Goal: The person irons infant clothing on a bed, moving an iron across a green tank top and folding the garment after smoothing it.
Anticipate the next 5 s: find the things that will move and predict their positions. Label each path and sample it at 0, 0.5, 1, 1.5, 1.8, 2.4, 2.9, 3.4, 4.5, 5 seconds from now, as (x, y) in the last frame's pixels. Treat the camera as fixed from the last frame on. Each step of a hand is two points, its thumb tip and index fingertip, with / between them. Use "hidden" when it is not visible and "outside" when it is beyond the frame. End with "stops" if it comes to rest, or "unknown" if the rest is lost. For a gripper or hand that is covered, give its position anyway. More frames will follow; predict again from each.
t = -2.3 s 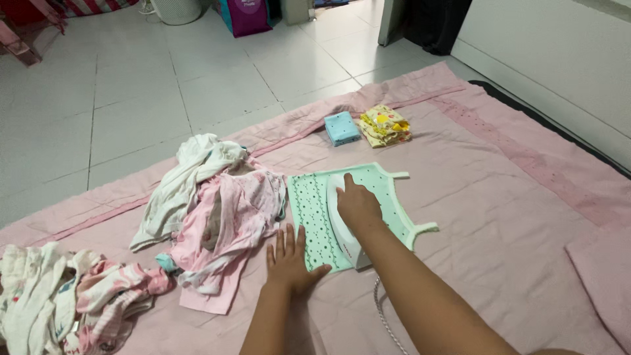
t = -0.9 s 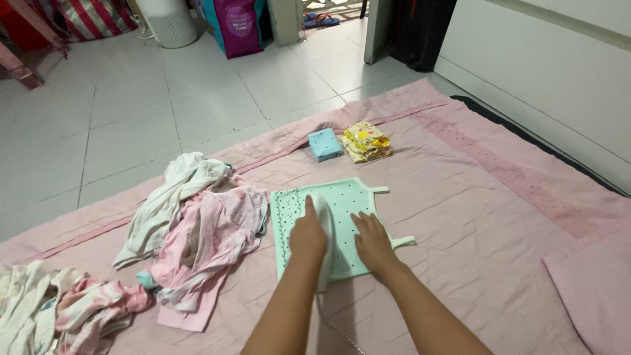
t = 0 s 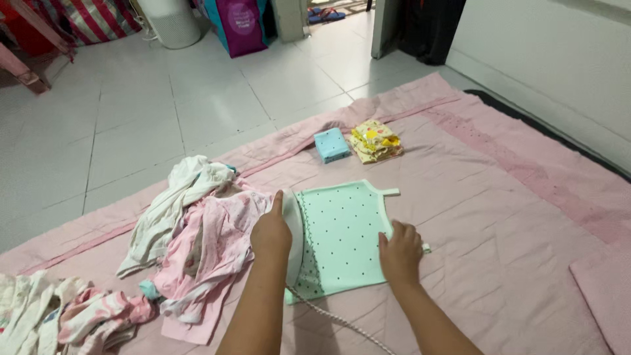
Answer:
white electric iron: (286, 242) (295, 240) (306, 236) (323, 231) (334, 230) (353, 223) (361, 221) (362, 220) (386, 221) (392, 209)
left hand: (276, 228)/(278, 192) (284, 228)/(289, 191) (297, 224)/(301, 187) (315, 221)/(319, 183) (325, 221)/(330, 184) (346, 215)/(354, 178) (354, 210)/(359, 173) (356, 208)/(359, 173) (381, 209)/(387, 174) (385, 196)/(394, 165)
right hand: (378, 236)/(394, 222) (387, 230)/(397, 235) (390, 229)/(399, 231) (392, 229)/(398, 236) (391, 229)/(397, 236) (392, 228)/(399, 232) (414, 239)/(421, 245) (413, 247)/(418, 249) (422, 242)/(422, 244) (422, 239)/(418, 242)

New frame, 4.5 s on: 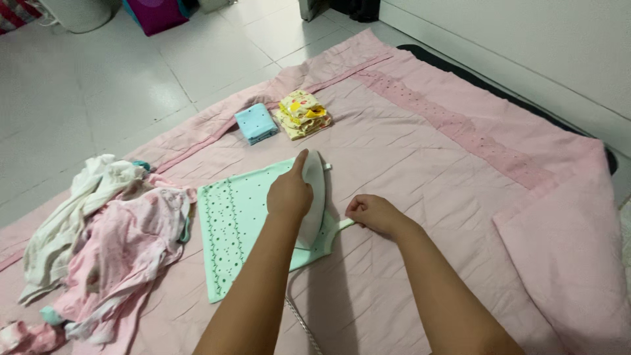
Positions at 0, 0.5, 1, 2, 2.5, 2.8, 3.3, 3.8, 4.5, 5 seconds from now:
white electric iron: (308, 199) (316, 185) (312, 182) (312, 182) (319, 197) (322, 232) (346, 220) (348, 225) (297, 257) (228, 277)
left hand: (301, 187)/(304, 148) (306, 173)/(313, 137) (301, 172)/(308, 135) (301, 170)/(310, 135) (311, 186)/(320, 147) (311, 220)/(320, 178) (347, 209)/(352, 167) (347, 213)/(354, 172) (296, 241)/(296, 201) (224, 263)/(219, 219)
right hand: (349, 215)/(350, 217) (349, 212)/(346, 215) (351, 213)/(348, 215) (352, 213)/(349, 215) (355, 216)/(360, 216) (364, 213)/(365, 213) (381, 219)/(383, 194) (384, 219)/(383, 195) (342, 217)/(341, 191) (332, 224)/(332, 196)

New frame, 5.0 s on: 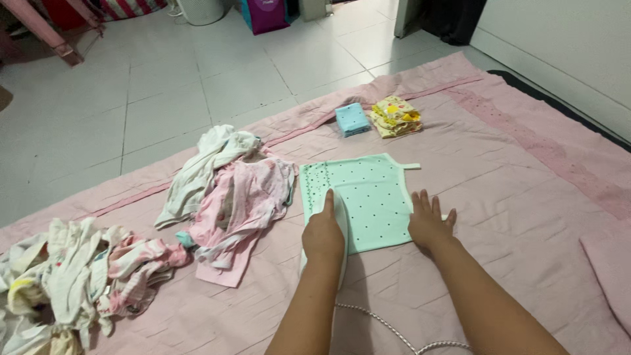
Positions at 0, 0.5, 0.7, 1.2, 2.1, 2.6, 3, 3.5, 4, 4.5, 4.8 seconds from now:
white electric iron: (327, 238) (312, 230) (305, 209) (311, 191) (317, 232) (321, 211) (328, 189) (343, 212) (360, 211) (371, 180) (383, 203)
left hand: (326, 225)/(327, 188) (309, 215)/(308, 181) (302, 192)/(300, 162) (306, 177)/(305, 147) (311, 223)/(313, 185) (316, 202)/(317, 167) (324, 178)/(326, 146) (339, 205)/(344, 168) (354, 202)/(357, 166) (371, 173)/(369, 139) (384, 193)/(383, 158)
right hand: (415, 215)/(416, 192) (360, 212)/(364, 190) (356, 205)/(359, 185) (362, 178)/(365, 158) (398, 221)/(399, 199) (396, 209)/(398, 187) (374, 198)/(375, 176) (385, 212)/(386, 190) (405, 215)/(399, 194) (411, 214)/(408, 191) (415, 216)/(412, 196)

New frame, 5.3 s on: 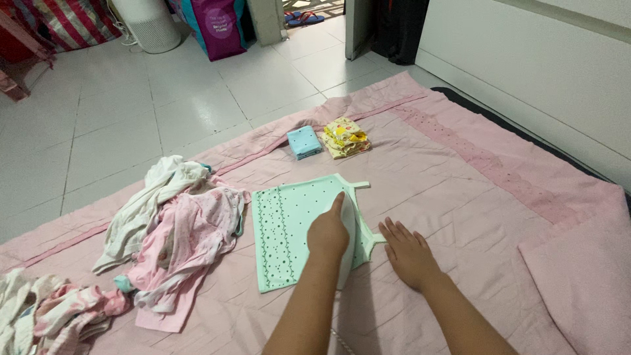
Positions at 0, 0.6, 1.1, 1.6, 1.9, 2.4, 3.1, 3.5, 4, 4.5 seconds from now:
white electric iron: (338, 238) (334, 228) (337, 278) (347, 258) (346, 235) (342, 212) (339, 224) (343, 231) (352, 240) (435, 212)
left hand: (332, 228)/(339, 192) (328, 220)/(339, 185) (328, 271)/(347, 230) (338, 250)/(346, 209) (343, 222)/(334, 188) (341, 196)/(317, 173) (341, 208)/(314, 188) (339, 216)/(325, 187) (359, 226)/(333, 207) (420, 218)/(420, 208)
right hand: (387, 246)/(382, 224) (387, 246)/(381, 224) (390, 243)/(385, 221) (392, 242)/(390, 221) (392, 242)/(390, 221) (397, 241)/(391, 224) (401, 240)/(391, 223) (402, 242)/(394, 224) (406, 210)/(394, 209) (435, 203)/(444, 179)

